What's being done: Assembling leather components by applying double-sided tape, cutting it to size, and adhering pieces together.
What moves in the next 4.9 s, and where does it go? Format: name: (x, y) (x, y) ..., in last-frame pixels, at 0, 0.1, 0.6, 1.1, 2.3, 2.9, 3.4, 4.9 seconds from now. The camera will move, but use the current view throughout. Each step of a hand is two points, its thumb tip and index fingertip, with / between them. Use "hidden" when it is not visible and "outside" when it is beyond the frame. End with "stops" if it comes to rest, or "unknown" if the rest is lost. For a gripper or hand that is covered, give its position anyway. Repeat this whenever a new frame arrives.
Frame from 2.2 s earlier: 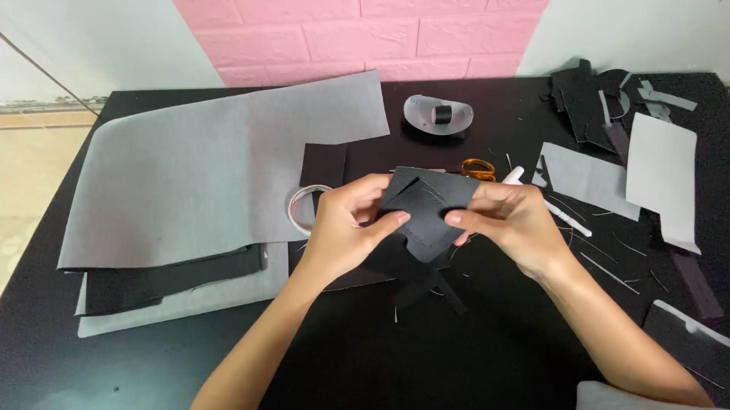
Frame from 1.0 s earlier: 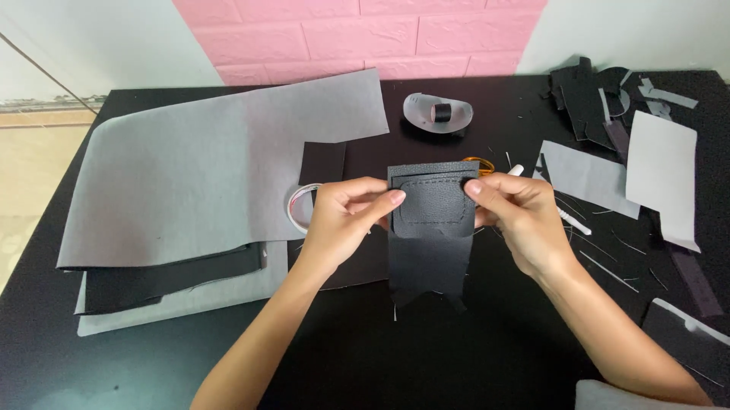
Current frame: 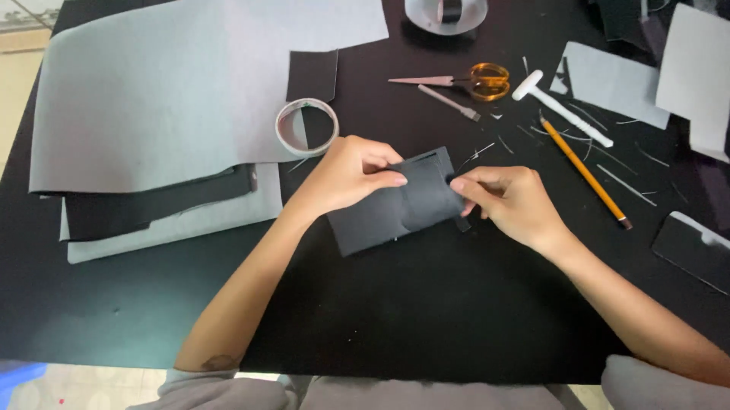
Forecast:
small stitched leather pocket piece: (428, 194) (413, 190) (375, 149) (412, 170) (446, 241) (443, 232) stops
rectangular black leather panel: (394, 205) (382, 201) (346, 164) (382, 180) (414, 236) stops
L-shaped black leather scrap: (462, 222) (462, 222) (492, 173) (547, 159) stops
left hand: (405, 183)/(404, 163) (395, 181)/(394, 162) (347, 141)/(350, 125) (389, 157)/(395, 144) (415, 265)/(424, 255) (414, 264)/(425, 238) (424, 267)/(437, 240) (364, 257)/(347, 230)
right hand: (458, 183)/(450, 191) (455, 197)/(446, 188) (453, 230)/(443, 203) (411, 272)/(402, 234) (476, 254)/(465, 231) (472, 242)/(468, 211) (473, 240)/(464, 206) (471, 252)/(458, 209)

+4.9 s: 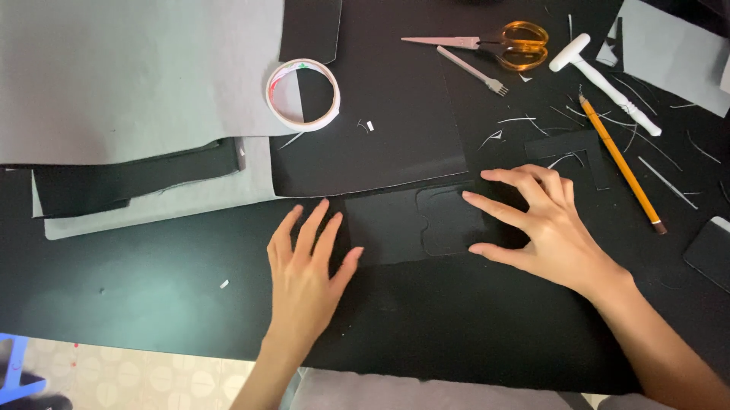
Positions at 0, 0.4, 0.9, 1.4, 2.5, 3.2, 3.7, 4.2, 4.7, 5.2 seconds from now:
left hand: (356, 247)/(338, 217) (369, 252)/(357, 218) (426, 285)/(428, 252) (424, 282)/(427, 253) (433, 246)/(428, 215) (432, 247)/(428, 213) (432, 244)/(425, 215) stops
right hand: (475, 247)/(466, 200) (475, 247)/(466, 198) (479, 243)/(475, 194) (479, 243)/(473, 195) (484, 240)/(476, 195) (482, 242)/(469, 203) (481, 242)/(468, 197) (480, 241)/(467, 196) (483, 242)/(467, 196) (485, 238)/(473, 215)

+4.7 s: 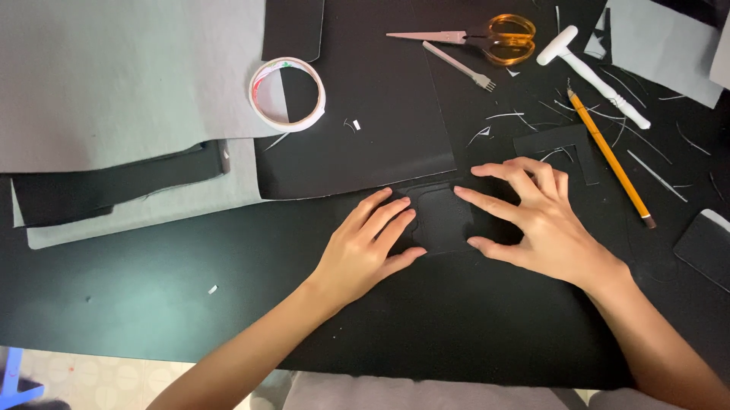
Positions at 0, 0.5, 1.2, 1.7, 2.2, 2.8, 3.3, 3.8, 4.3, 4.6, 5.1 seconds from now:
roll of double-sided tape: (286, 95) (286, 95) (286, 95) (286, 95) (286, 95) (286, 95) (285, 90) (289, 91) (355, 121) (366, 129) (376, 140)
left hand: (424, 245)/(410, 216) (424, 246)/(410, 215) (423, 246)/(409, 215) (385, 215)/(380, 201) (393, 232)/(391, 234) (382, 219)/(384, 210) (301, 133)/(322, 95) (298, 128)/(320, 117) (344, 152)/(363, 130) (360, 150)/(383, 142) (381, 152)/(399, 106)
right hand: (473, 240)/(457, 194) (475, 236)/(462, 213) (470, 242)/(460, 212) (484, 230)/(482, 199) (482, 230)/(478, 196) (484, 56)/(479, 35) (440, 255)/(435, 236) (431, 163)/(420, 166) (525, 106)/(515, 86) (527, 50)/(515, 23) (506, 52)/(500, 36)

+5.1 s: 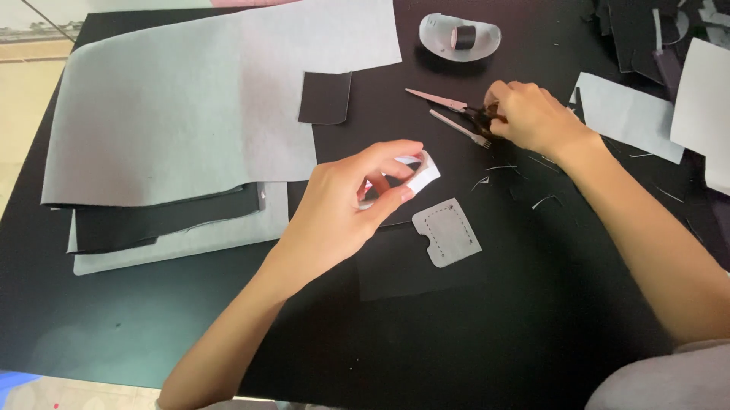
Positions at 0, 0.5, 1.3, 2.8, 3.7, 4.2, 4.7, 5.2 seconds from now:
roll of double-sided tape: (403, 180) (405, 183) (421, 198) (424, 207) (423, 207) (422, 208) (423, 209) (409, 182)
orange-handled scissors: (473, 110) (516, 93) (495, 242) (493, 235) (493, 236) (494, 237) (495, 237) (518, 216)
left hand: (406, 189)/(420, 155) (417, 193)/(427, 167) (441, 222)/(450, 200) (451, 226)/(456, 205) (449, 226)/(458, 200) (448, 226)/(459, 202) (448, 225)/(458, 201) (430, 203)/(438, 183)
right hand: (500, 121)/(494, 109) (518, 125)/(521, 108) (480, 314)/(497, 237) (471, 304)/(497, 229) (474, 307)/(498, 233) (474, 312)/(499, 233) (477, 305)/(497, 238) (490, 269)/(517, 221)

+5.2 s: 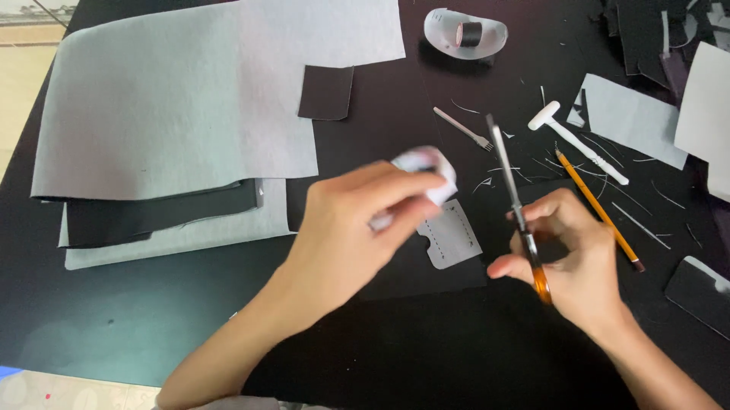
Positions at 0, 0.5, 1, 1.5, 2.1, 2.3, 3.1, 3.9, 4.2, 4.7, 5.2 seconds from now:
roll of double-sided tape: (413, 186) (349, 134) stops
orange-handled scissors: (521, 222) (502, 217) (488, 232) (510, 270) (500, 264) (499, 263) (499, 256) (502, 252) (519, 232) (507, 239) (501, 240)
small white tape piece: hidden hidden hidden (450, 183) (455, 198) (456, 199) (454, 199) (448, 198) (439, 165) (464, 146) (469, 170)
left hand: (433, 207)/(442, 188) (438, 171)/(441, 178) (428, 193)/(416, 219) (432, 187)/(443, 189) (430, 192)/(452, 201) (430, 193)/(451, 203) (431, 191)/(452, 199) (430, 190)/(450, 195) (418, 186)/(437, 171) (429, 200)/(451, 149) (420, 201)/(456, 172)
right hand: (491, 274)/(520, 226) (474, 259)/(544, 195) (473, 275)/(529, 211) (510, 329)/(474, 269) (487, 333)/(483, 278) (481, 329)/(485, 279) (476, 317)/(491, 274) (479, 305)/(498, 266) (490, 275)/(526, 233) (484, 263)/(538, 230) (481, 264)/(531, 233)

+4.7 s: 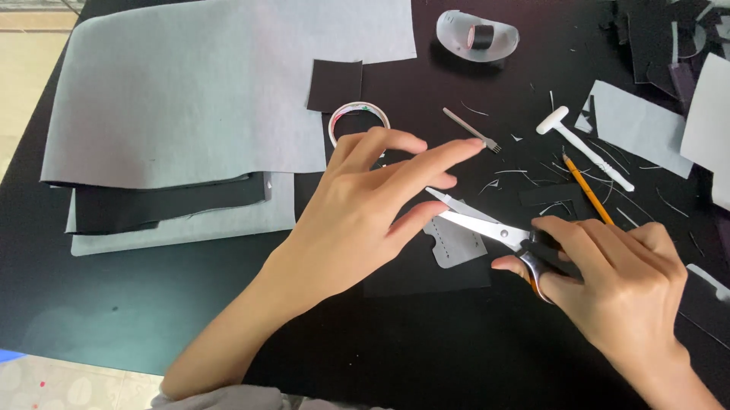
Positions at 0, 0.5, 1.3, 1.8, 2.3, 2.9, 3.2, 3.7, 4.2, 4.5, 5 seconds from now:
small stitched leather pocket piece: (456, 240) (456, 240) (456, 240) (456, 240) (456, 240) (456, 240) (455, 227) (442, 237) stops
orange-handled scissors: (516, 238) (510, 239) (557, 187) stops
small white tape piece: (481, 142) (486, 167) (473, 186) (496, 208) (493, 214) (493, 209) (497, 230) (475, 260) stops
small white tape piece: hidden hidden (447, 148) (469, 165) (468, 167) (457, 166) hidden hidden hidden hidden hidden
left hand: (443, 196)/(470, 145) (434, 196)/(474, 168) (406, 163)/(448, 151) (427, 189)/(469, 167) (435, 195)/(467, 168) (441, 206)/(455, 171) (456, 291)/(486, 255) (436, 299)/(469, 278) stops
right hand: (492, 262)/(547, 231) (489, 262)/(540, 234) (583, 217)/(578, 173) (508, 221)/(498, 205) (499, 224)/(490, 216) (497, 209)/(494, 210) (500, 234)/(497, 240) (483, 255)/(480, 261) (487, 255)/(492, 271) (488, 254)/(489, 272) (485, 254)/(483, 268)

